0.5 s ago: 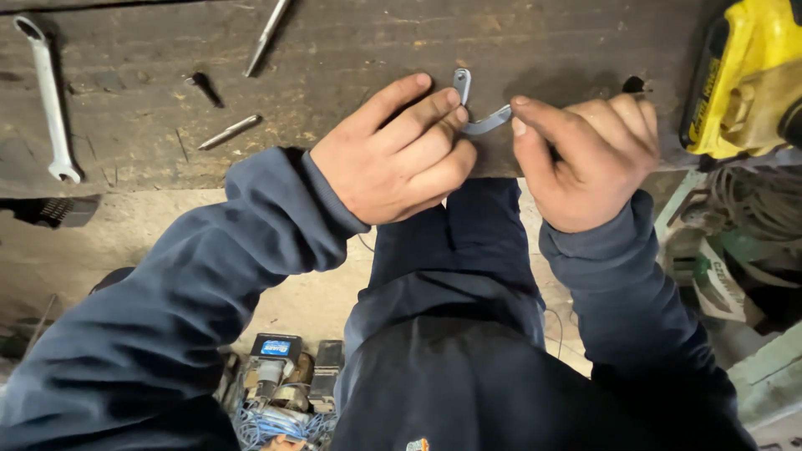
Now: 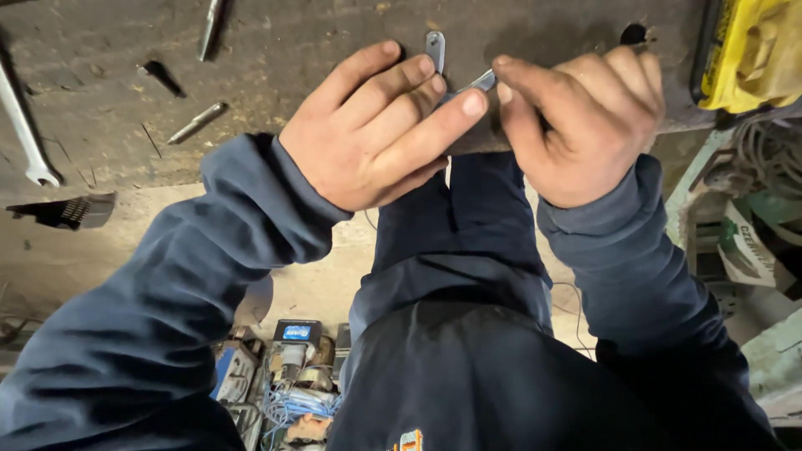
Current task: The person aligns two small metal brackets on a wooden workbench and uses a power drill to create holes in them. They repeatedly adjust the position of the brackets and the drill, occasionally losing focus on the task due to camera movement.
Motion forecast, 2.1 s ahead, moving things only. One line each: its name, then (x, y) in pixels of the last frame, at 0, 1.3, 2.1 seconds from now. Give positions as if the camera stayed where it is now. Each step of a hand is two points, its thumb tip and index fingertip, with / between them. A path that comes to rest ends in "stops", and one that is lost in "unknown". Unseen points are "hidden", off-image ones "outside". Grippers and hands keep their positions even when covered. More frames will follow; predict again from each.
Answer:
yellow and black cordless drill: (754, 53) (754, 53) outside
small curved metal bracket: (474, 88) (477, 87) (462, 112)
left hand: (425, 141)/(471, 96) (427, 146)/(456, 92) (417, 150)/(452, 112)
right hand: (519, 92)/(508, 69) (667, 146)/(666, 127) (790, 276)/outside

